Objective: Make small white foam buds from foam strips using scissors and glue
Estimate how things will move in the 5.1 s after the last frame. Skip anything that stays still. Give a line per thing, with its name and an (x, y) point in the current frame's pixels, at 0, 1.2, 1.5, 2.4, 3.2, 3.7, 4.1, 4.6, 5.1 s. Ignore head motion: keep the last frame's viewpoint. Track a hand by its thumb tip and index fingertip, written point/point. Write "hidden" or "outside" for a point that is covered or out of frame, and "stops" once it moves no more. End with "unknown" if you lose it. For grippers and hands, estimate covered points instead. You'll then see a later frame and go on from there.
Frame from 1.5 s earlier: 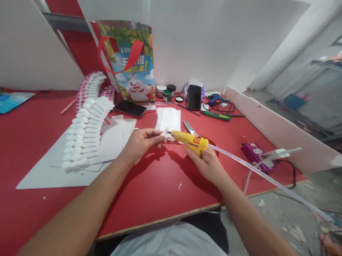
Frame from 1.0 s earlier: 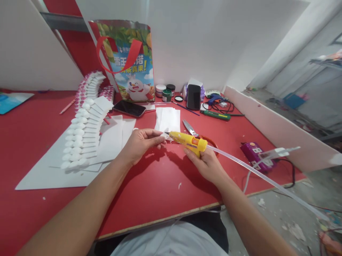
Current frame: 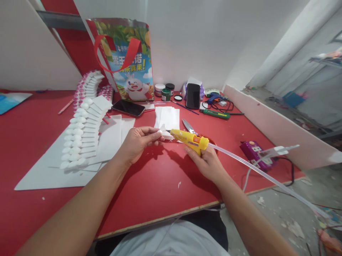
yellow hot glue gun: (193, 140) (193, 140) (192, 141) (214, 121) stops
small white foam bud: (165, 133) (166, 134) (165, 134) (164, 131) (166, 134) (167, 137) (168, 138) stops
left hand: (166, 133)/(162, 133) (165, 137)/(164, 138) (164, 135)/(163, 135) (164, 133)/(163, 132) (168, 136)/(167, 136) (171, 138)/(168, 138) (171, 141)/(169, 141) stops
right hand: (186, 147)/(196, 159) (185, 147)/(193, 158) (185, 148)/(194, 159) (205, 126)/(210, 135) (212, 132)/(219, 128) (190, 136)/(185, 136) (173, 133)/(171, 136) (173, 134)/(173, 137) (171, 137)/(170, 140)

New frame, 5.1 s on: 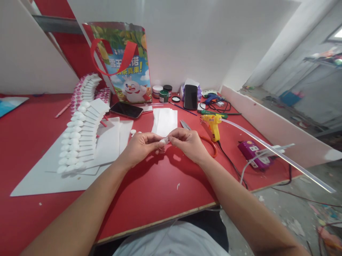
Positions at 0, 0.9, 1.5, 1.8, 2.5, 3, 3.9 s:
small white foam bud: (165, 141) (165, 140) (164, 139) (164, 139) (162, 137) (161, 136) (160, 135)
left hand: (171, 143)/(167, 143) (169, 140)/(166, 144) (166, 139)/(163, 142) (164, 139)/(162, 143) (166, 136)/(158, 142) (164, 134)/(158, 141) (163, 131)/(159, 136)
right hand: (169, 139)/(168, 141) (169, 138)/(167, 142) (171, 139)/(164, 142) (170, 142)/(162, 141) (165, 145)/(159, 138) (164, 147)/(157, 135) (163, 145)/(158, 131)

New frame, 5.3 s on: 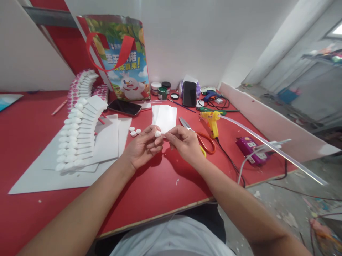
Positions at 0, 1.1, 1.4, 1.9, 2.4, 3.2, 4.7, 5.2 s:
small white foam bud: (158, 134) (162, 135) (164, 132) (164, 133) (165, 134) (162, 132) (164, 135) (167, 138)
scissors with yellow and red handles: (194, 135) (194, 135) (194, 135) (194, 135) (194, 135) (192, 134) (183, 152) (186, 155)
left hand: (162, 128)/(158, 132) (168, 138)/(166, 131) (167, 135)/(165, 130) (167, 135)/(168, 134) (169, 138)/(170, 132) (166, 133)/(163, 131) (169, 137)/(164, 135) (173, 140)/(167, 138)
right hand: (165, 134)/(167, 139) (162, 140)/(163, 134) (163, 137)/(165, 130) (164, 134)/(168, 134) (164, 134)/(168, 133) (197, 143)/(198, 138) (171, 162)/(179, 144) (172, 159)/(182, 150)

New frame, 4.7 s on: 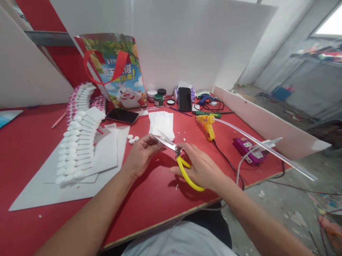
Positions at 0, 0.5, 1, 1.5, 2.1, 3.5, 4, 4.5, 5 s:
small white foam bud: (160, 142) (164, 143) (171, 147) (163, 144) (160, 141) (165, 145) (165, 147) (170, 149) (168, 146)
scissors with yellow and red handles: (180, 156) (183, 159) (196, 158) (193, 153) (191, 156) (185, 159) (184, 161) (190, 165) (202, 155)
left hand: (166, 143)/(161, 141) (169, 146)/(164, 144) (173, 149)/(170, 146) (165, 143)/(165, 147) (163, 142)/(162, 141) (165, 145)/(166, 143) (166, 146)/(166, 145) (173, 148)/(172, 149) (169, 148)/(170, 143)
right hand: (169, 168)/(177, 148) (170, 164)/(180, 155) (184, 158)/(190, 159) (182, 158)/(189, 152) (178, 161)/(186, 153) (171, 173)/(183, 154) (172, 169)/(184, 157) (179, 171)/(189, 163) (191, 156)/(199, 151)

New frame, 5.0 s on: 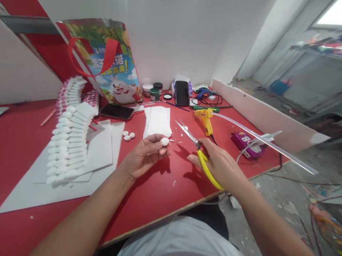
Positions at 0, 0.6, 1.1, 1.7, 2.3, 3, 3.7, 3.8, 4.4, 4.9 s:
small white foam bud: (165, 142) (166, 141) (166, 141) (157, 135) (154, 132) (155, 135) (152, 133) (152, 132) (153, 133) (154, 134)
scissors with yellow and red handles: (200, 150) (190, 159) (190, 159) (185, 139) (187, 147) stops
left hand: (165, 144)/(166, 138) (168, 144)/(163, 139) (168, 144)/(165, 139) (158, 135)/(159, 133) (158, 134)/(156, 131) (156, 136)/(159, 132) (159, 135)/(154, 131) (156, 133)/(153, 132) (154, 129)/(151, 135) (155, 131)/(154, 138)
right hand: (189, 152)/(197, 146) (177, 168)/(185, 156) (178, 162)/(187, 158) (178, 130)/(184, 136) (151, 134)/(155, 134) (151, 136)/(156, 137) (159, 127)/(157, 126) (158, 130)/(155, 125) (151, 134)/(151, 135) (150, 137)/(150, 137)

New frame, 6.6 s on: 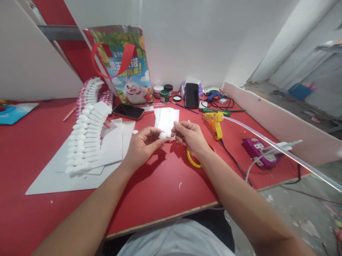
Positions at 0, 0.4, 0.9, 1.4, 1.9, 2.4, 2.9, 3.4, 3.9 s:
small white foam bud: (162, 136) (137, 123) (139, 127) hidden hidden hidden hidden hidden hidden
thin white foam sheet: (167, 119) (167, 119) (167, 119) (167, 119) (167, 124) (172, 122) (157, 131) (163, 146) (166, 146)
left hand: (167, 138)/(161, 134) (137, 125)/(136, 124) (139, 128)/(138, 130) (160, 122)/(166, 123) (149, 126)/(146, 116) (149, 116)/(159, 125) (149, 133)/(149, 125) (160, 141)/(159, 137) (162, 143)/(161, 140)
right hand: (172, 120)/(174, 131) (174, 119)/(174, 131) (174, 119)/(175, 131) (186, 119)/(181, 115) (173, 137)/(174, 138) (177, 124)/(181, 120) (189, 112)/(183, 113) (183, 117)/(183, 119) (183, 116)/(186, 126)

